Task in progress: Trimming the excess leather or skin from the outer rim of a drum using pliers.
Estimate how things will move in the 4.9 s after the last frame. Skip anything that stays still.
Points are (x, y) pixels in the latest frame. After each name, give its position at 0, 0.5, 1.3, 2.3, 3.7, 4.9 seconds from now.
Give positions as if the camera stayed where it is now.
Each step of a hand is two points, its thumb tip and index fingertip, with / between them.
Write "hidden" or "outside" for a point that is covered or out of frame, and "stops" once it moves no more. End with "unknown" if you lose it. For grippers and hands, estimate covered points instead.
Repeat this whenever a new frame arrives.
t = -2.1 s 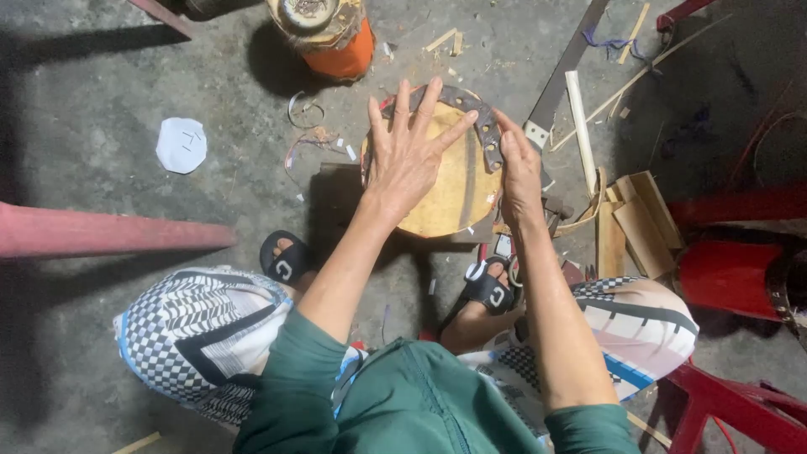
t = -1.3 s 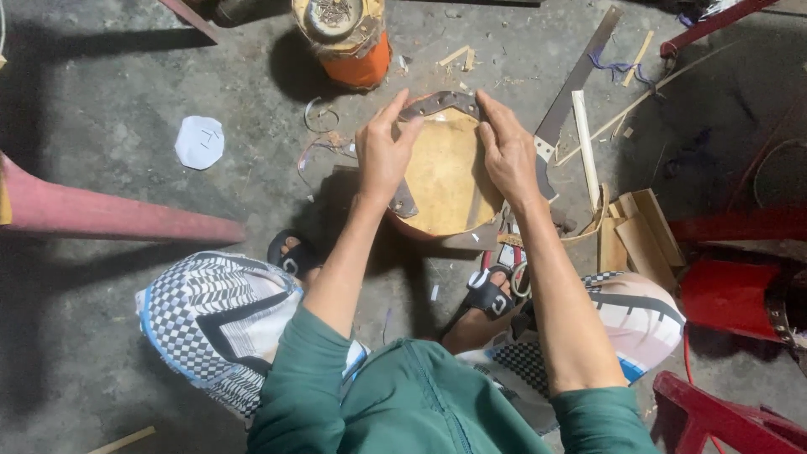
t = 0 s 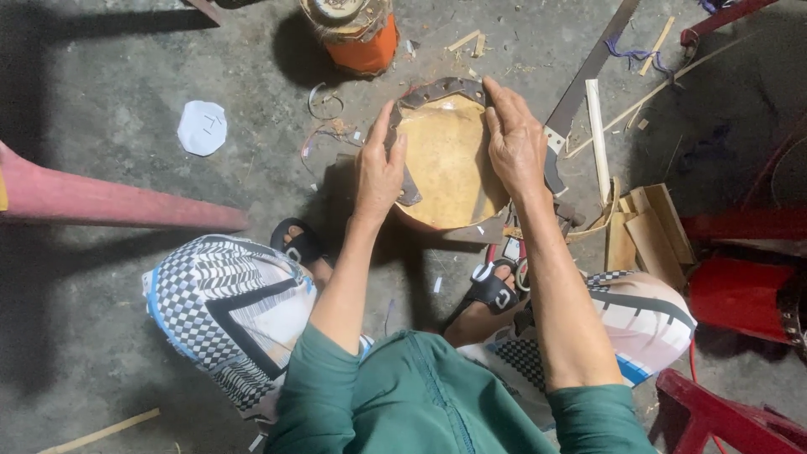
left hand: (402, 136)/(391, 102) (418, 169)/(376, 123) (426, 158)/(371, 121) (395, 157)/(379, 145) (379, 157)/(378, 125) (433, 133)/(426, 88)

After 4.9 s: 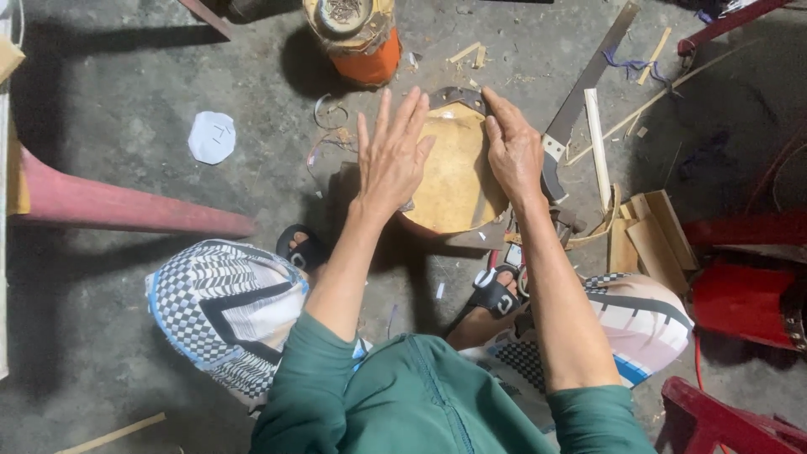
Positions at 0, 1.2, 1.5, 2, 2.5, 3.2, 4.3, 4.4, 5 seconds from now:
curved brown leather strip: (450, 96) (434, 97) (433, 97) (431, 99) (435, 96) (446, 95) (462, 96) stops
left hand: (432, 139)/(425, 95) (405, 195)/(372, 164) (400, 196)/(373, 165) (398, 194)/(374, 161) (380, 169)/(350, 132) (487, 151)/(490, 97) (488, 152)/(503, 106) stops
right hand: (491, 117)/(486, 88) (490, 117)/(484, 87) (490, 117)/(484, 87) (491, 120)/(483, 89) (491, 119)/(482, 88) (504, 110)/(504, 84) (520, 160)/(524, 143) stops

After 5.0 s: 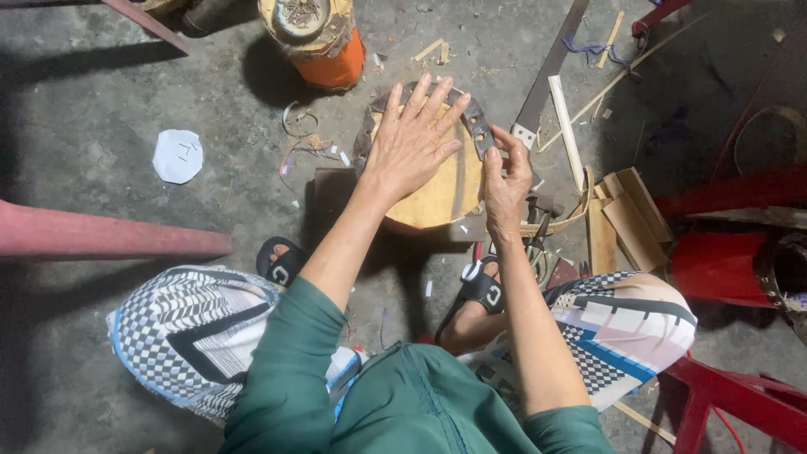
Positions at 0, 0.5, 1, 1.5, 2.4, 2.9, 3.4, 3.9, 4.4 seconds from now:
curved brown leather strip: (431, 88) (449, 99) (415, 96) (411, 92) stops
left hand: (460, 142)/(468, 93) (442, 107)/(442, 59) (343, 139)/(339, 124) (364, 183)/(357, 183) (366, 183)/(357, 184) (366, 182)/(358, 185) (368, 181)/(359, 184) (369, 183)/(349, 152) (368, 185)/(371, 142)

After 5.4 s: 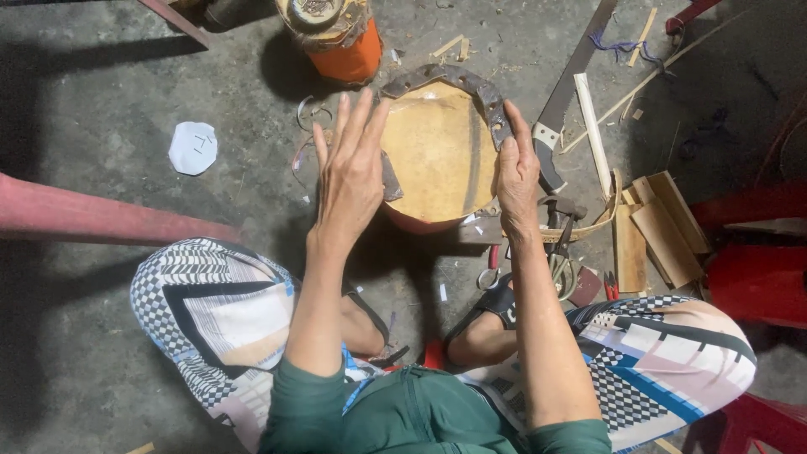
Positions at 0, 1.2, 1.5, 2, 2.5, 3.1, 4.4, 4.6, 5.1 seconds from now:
left hand: (368, 149)/(386, 102) (415, 99)/(418, 70) (475, 147)/(497, 108) (474, 149)/(497, 114) (472, 149)/(499, 102) (369, 129)/(368, 90) (361, 162)/(353, 128) (363, 158)/(355, 124) (375, 132)/(359, 86)
right hand: (512, 137)/(512, 102) (508, 137)/(507, 106) (508, 137)/(506, 106) (512, 134)/(511, 101) (538, 135)/(527, 108) (525, 118)/(522, 88) (506, 123)/(505, 90) (505, 123)/(504, 90) (518, 89)/(520, 49)

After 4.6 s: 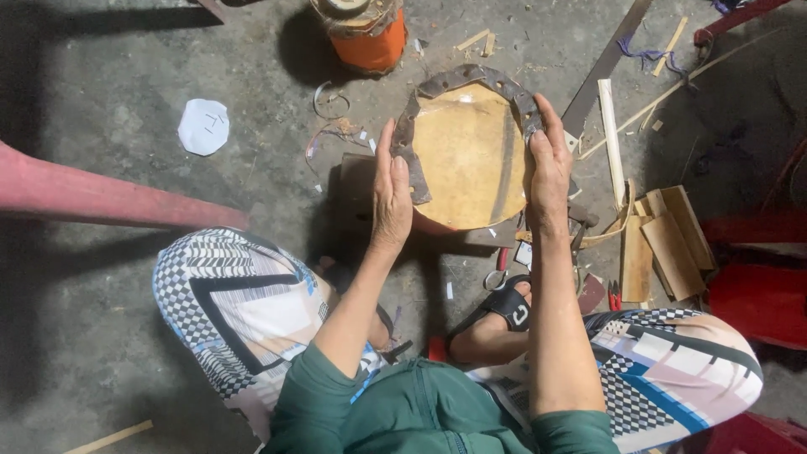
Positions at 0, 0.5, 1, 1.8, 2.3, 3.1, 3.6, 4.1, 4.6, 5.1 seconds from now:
left hand: (396, 157)/(389, 121) (412, 132)/(401, 84) (461, 125)/(460, 80) (456, 122)/(460, 79) (425, 84)/(442, 49) (409, 178)/(388, 144) (399, 182)/(380, 157) (447, 123)/(452, 81) (463, 76)/(464, 69) (465, 81)/(459, 65)
right hand: (543, 132)/(545, 97) (570, 102)/(572, 59) (502, 109)/(492, 70) (489, 113)/(477, 77) (562, 101)/(566, 64) (541, 135)/(546, 113) (577, 125)/(555, 109) (589, 158)/(577, 137) (537, 145)/(547, 121) (539, 143)/(545, 113)

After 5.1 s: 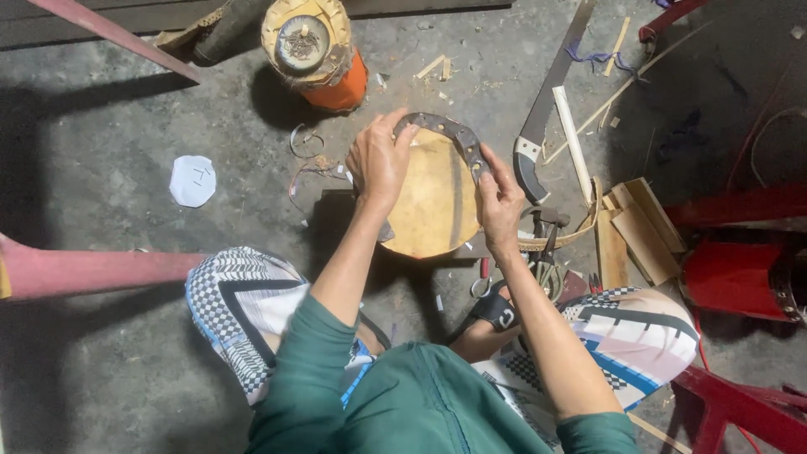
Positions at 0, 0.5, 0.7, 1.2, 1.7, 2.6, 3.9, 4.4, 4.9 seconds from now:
red-handled pliers: (487, 264) (487, 264) (487, 264) (487, 264) (487, 264) (487, 264) (487, 264) (499, 241) (500, 242)
left hand: (412, 127)/(405, 113) (414, 127)/(408, 115) (415, 129)/(405, 110) (406, 115)/(401, 101) (252, 111)/(255, 101) (292, 56)/(295, 53) (262, 33)/(276, 26) (254, 5)/outside (307, 79)/(306, 54)
right hand: (486, 171)/(487, 145) (485, 173)/(484, 147) (483, 176)/(488, 146) (591, 200)/(581, 191) (566, 222)/(565, 210) (568, 200)/(574, 191) (575, 241)/(582, 231) (482, 268)/(492, 259) (483, 251)/(493, 250)

